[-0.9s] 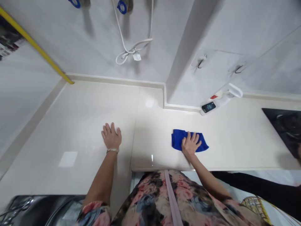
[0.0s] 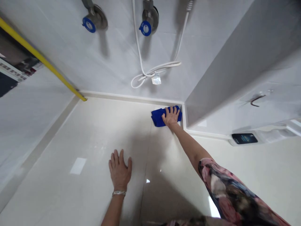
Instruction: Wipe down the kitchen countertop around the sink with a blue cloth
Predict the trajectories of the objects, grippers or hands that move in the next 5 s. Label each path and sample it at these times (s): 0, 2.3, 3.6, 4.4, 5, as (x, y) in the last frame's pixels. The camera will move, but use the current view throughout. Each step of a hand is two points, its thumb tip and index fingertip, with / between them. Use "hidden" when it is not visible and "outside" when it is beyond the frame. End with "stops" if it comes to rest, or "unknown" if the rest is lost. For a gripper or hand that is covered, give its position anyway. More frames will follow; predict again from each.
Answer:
blue cloth: (166, 116) (184, 169) (191, 182) (185, 171) (198, 184)
left hand: (129, 159)/(122, 151) (135, 153)/(123, 145) (148, 164)/(140, 153) (182, 175)/(187, 167) (145, 168)/(142, 157)
right hand: (164, 114)/(166, 108) (184, 170)/(188, 158) (188, 182)/(191, 168) (201, 173)/(204, 170) (227, 184)/(223, 181)

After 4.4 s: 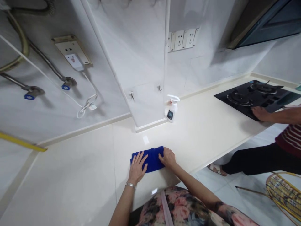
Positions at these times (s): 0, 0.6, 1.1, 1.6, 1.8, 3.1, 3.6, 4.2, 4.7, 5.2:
blue cloth: (148, 159) (150, 161) (161, 143) (153, 167) (154, 164) (155, 161) (153, 159) (137, 175) (134, 169) (126, 146)
left hand: (145, 164)/(147, 155) (114, 176)/(110, 169) (103, 188)/(97, 183) (104, 188)/(98, 183) (104, 188)/(98, 184) (154, 166)/(150, 156) (164, 161)/(159, 150) (137, 179)/(131, 167) (142, 169)/(133, 161) (132, 144)/(128, 139)
right hand: (160, 154)/(162, 151) (163, 148)/(163, 149) (153, 156)/(150, 153) (149, 186)/(145, 182) (156, 161)/(153, 156) (171, 156)/(168, 149) (181, 159)/(179, 152) (181, 162)/(178, 153) stops

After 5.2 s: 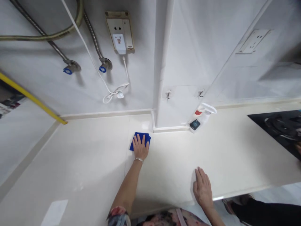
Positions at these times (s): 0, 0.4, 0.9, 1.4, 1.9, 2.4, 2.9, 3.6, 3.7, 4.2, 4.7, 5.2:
blue cloth: (141, 141) (144, 121) (145, 118) (144, 127) (143, 126) (144, 119) (144, 125) (171, 173) (173, 176) (140, 144) (145, 120) (144, 125)
left hand: (147, 142)/(143, 135) (149, 121)/(147, 117) (149, 115)/(147, 113) (151, 129)/(146, 122) (149, 128)/(148, 122) (150, 118)/(150, 115) (150, 126)/(148, 120) (179, 188)/(180, 170) (179, 194)/(182, 177) (146, 147)/(146, 139) (150, 120)/(149, 116) (149, 126)/(148, 121)

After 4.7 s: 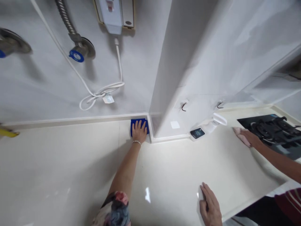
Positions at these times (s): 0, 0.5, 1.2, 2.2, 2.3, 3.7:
blue cloth: (140, 127) (139, 134) (173, 199) (151, 194) (151, 194) (140, 170)
left hand: (146, 128)/(145, 122) (145, 135)/(144, 128) (189, 225)/(184, 194) (145, 187)/(142, 185) (145, 188)/(142, 187) outside
right hand: (203, 200)/(201, 187) (203, 198)/(201, 186) (203, 197)/(201, 184) (203, 197)/(201, 185) (203, 196)/(200, 184) (139, 178)/(132, 168)

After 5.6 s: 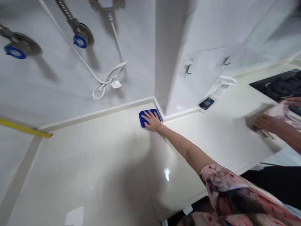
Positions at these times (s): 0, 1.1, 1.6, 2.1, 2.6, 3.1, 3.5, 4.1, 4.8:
blue cloth: (150, 118) (197, 134) (196, 136) (197, 136) (198, 131) (196, 120) (173, 128) (169, 147) (175, 150)
right hand: (144, 124)/(141, 117) (201, 136)/(197, 129) (200, 131)/(196, 128) (200, 137)/(197, 129) (198, 135)/(194, 126) (191, 120)/(193, 113) (168, 131)/(170, 121) (172, 150)/(167, 140) (176, 143)/(175, 140)

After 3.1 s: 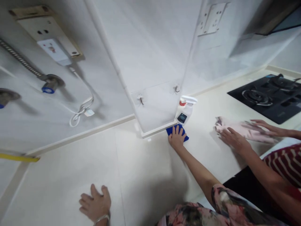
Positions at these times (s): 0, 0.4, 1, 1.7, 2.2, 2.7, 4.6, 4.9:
blue cloth: (177, 133) (155, 143) (150, 164) (157, 166) (168, 154) (166, 141) (202, 145) (172, 144)
right hand: (171, 134)/(173, 127) (148, 147)/(151, 137) (150, 168)/(147, 157) (155, 159)/(156, 156) (174, 148)/(175, 139) (163, 141)/(167, 133) (197, 142)/(204, 137) (167, 145)/(169, 136)

